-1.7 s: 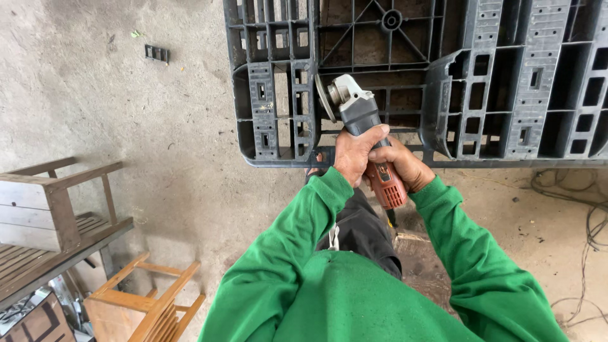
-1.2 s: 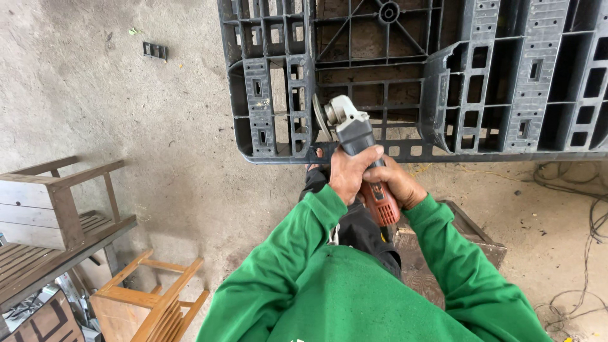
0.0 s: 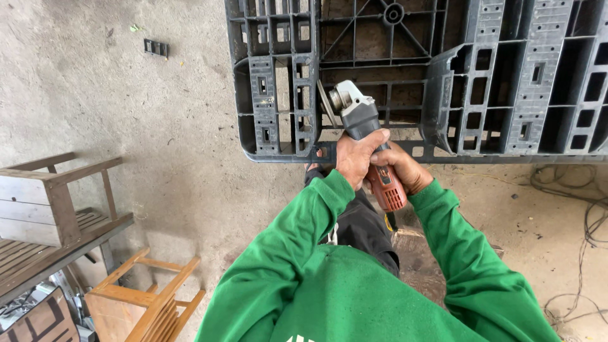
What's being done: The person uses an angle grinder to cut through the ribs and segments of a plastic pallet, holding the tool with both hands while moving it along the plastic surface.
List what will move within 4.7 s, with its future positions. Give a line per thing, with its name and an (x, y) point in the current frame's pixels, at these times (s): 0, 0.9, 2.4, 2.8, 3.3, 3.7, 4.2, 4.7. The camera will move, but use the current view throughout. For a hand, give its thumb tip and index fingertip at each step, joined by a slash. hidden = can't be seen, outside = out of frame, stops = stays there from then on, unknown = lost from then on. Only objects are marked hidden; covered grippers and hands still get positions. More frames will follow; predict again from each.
orange and grey angle grinder: (366, 134) (355, 184) (329, 203) (328, 211) (336, 217) (342, 219) (342, 221) (347, 221)
left hand: (382, 132)/(381, 133) (372, 186)/(368, 179) (343, 217)/(341, 206) (340, 225)/(336, 215) (345, 233)/(340, 221) (352, 237)/(348, 224) (355, 240)/(350, 224) (360, 239)/(355, 221)
right hand: (375, 159)/(363, 157) (357, 207)/(349, 197) (316, 227)/(313, 211) (314, 232)/(303, 219) (321, 236)/(315, 218) (323, 236)/(317, 218) (324, 237)/(320, 219) (329, 238)/(323, 218)

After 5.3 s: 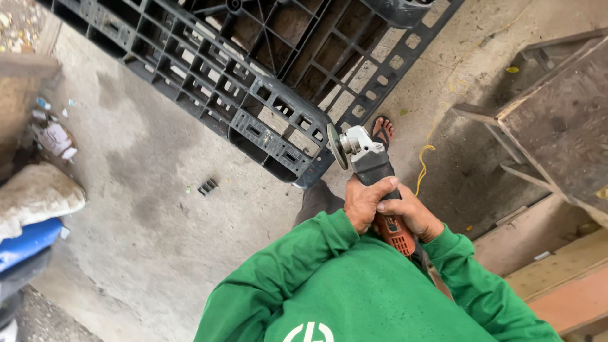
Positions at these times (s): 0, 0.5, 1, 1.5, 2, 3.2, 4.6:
orange and grey angle grinder: (376, 180) (375, 181) (371, 178) (379, 185) (388, 181) (377, 145) (375, 79)
left hand: (392, 180)/(386, 172) (390, 183)/(384, 172) (388, 188)/(384, 170) (397, 198)/(392, 178) (405, 190)/(399, 176) (388, 140)/(387, 137) (382, 63)/(382, 64)
right hand: (383, 205)/(374, 195) (380, 209)/(371, 196) (366, 209)/(361, 197) (368, 214)/(362, 204) (383, 209)/(379, 196) (387, 167)/(379, 161) (393, 91)/(384, 90)

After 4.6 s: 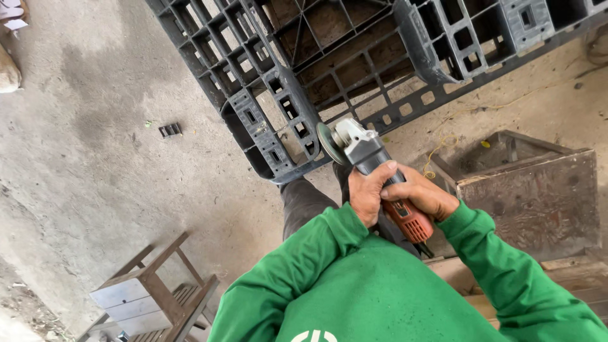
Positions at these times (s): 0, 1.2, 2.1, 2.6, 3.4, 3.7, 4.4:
orange and grey angle grinder: (375, 170) (374, 160) (375, 163) (373, 148) (369, 129) (369, 131) (371, 150)
left hand: (389, 163)/(387, 159) (385, 158)/(386, 154) (386, 151)/(385, 149) (380, 140)/(383, 141) (379, 116)/(383, 124) (377, 118)/(375, 119) (381, 141)/(381, 141)
right hand: (388, 190)/(378, 180) (386, 189)/(377, 180) (384, 183)/(377, 170) (384, 171)/(372, 160) (381, 148)/(375, 148) (381, 148)/(375, 152) (384, 168)/(375, 164)

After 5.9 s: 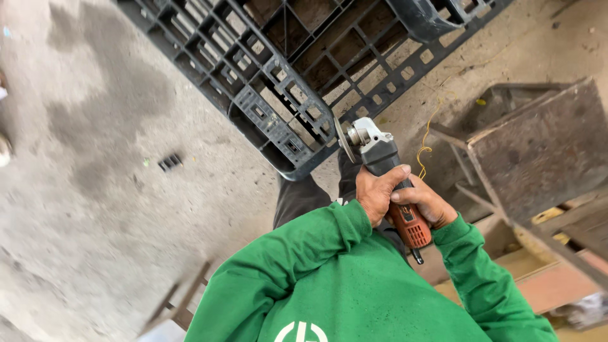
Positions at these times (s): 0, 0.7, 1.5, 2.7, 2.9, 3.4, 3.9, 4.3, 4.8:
orange and grey angle grinder: (386, 172) (404, 189) (402, 202) (389, 195) (389, 204) (392, 199) (387, 203) (394, 203) (394, 191)
left hand: (403, 167)/(396, 160) (423, 197)/(414, 190) (424, 208)/(415, 199) (407, 198)/(400, 196) (411, 205)/(404, 204) (407, 202)/(402, 202) (400, 199)/(396, 189) (408, 201)/(401, 191) (409, 187)/(407, 184)
right hand: (397, 195)/(385, 183) (400, 213)/(386, 201) (400, 225)/(387, 210) (386, 217)/(373, 208) (386, 226)/(372, 213) (392, 224)/(378, 208) (392, 224)/(379, 209) (399, 227)/(385, 209) (404, 214)/(389, 198)

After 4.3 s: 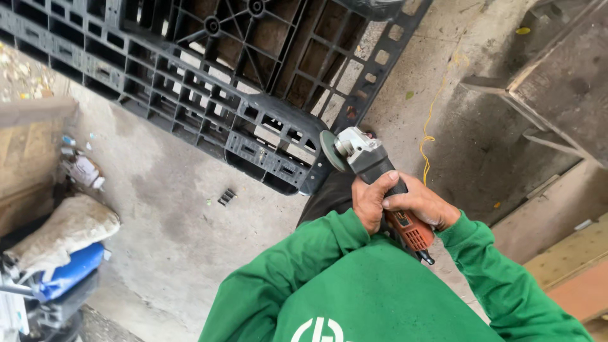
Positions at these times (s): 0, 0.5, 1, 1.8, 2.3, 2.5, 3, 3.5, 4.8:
orange and grey angle grinder: (380, 179) (381, 165) (366, 118) (359, 109) (368, 112) (377, 118) (379, 117) (393, 117) (392, 113)
left hand: (390, 175)/(387, 164) (391, 159)/(394, 155) (373, 104)/(366, 89) (368, 100)/(367, 95) (381, 105)/(376, 98) (392, 111)/(383, 92) (398, 120)/(394, 109) (412, 123)/(399, 106) (413, 124)/(408, 115)
right hand: (387, 203)/(375, 185) (394, 188)/(381, 172) (384, 133)/(371, 128) (377, 125)/(366, 117) (377, 135)/(369, 127) (385, 140)/(376, 133) (382, 148)/(373, 146) (387, 149)/(377, 144) (387, 154)/(383, 127)

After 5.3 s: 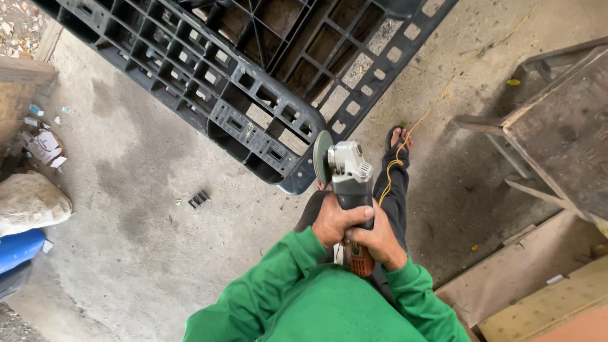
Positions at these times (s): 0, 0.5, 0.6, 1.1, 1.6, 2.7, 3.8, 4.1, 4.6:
orange and grey angle grinder: (353, 199) (354, 172) (358, 172) (356, 147) (356, 144) (352, 132) (308, 95) (316, 104) (327, 114)
left hand: (369, 206)/(368, 185) (367, 178)/(368, 168) (371, 172)/(371, 162) (364, 141)/(364, 137) (359, 132)/(356, 125) (353, 121)/(359, 121) (307, 83)/(316, 86) (311, 91)/(324, 96) (326, 102)/(326, 101)
right hand: (351, 229)/(350, 195) (365, 206)/(358, 182) (367, 199)/(359, 174) (374, 169)/(365, 154) (373, 159)/(363, 145) (373, 144)/(365, 144) (326, 97)/(330, 110) (339, 105)/(346, 123) (344, 121)/(345, 129)

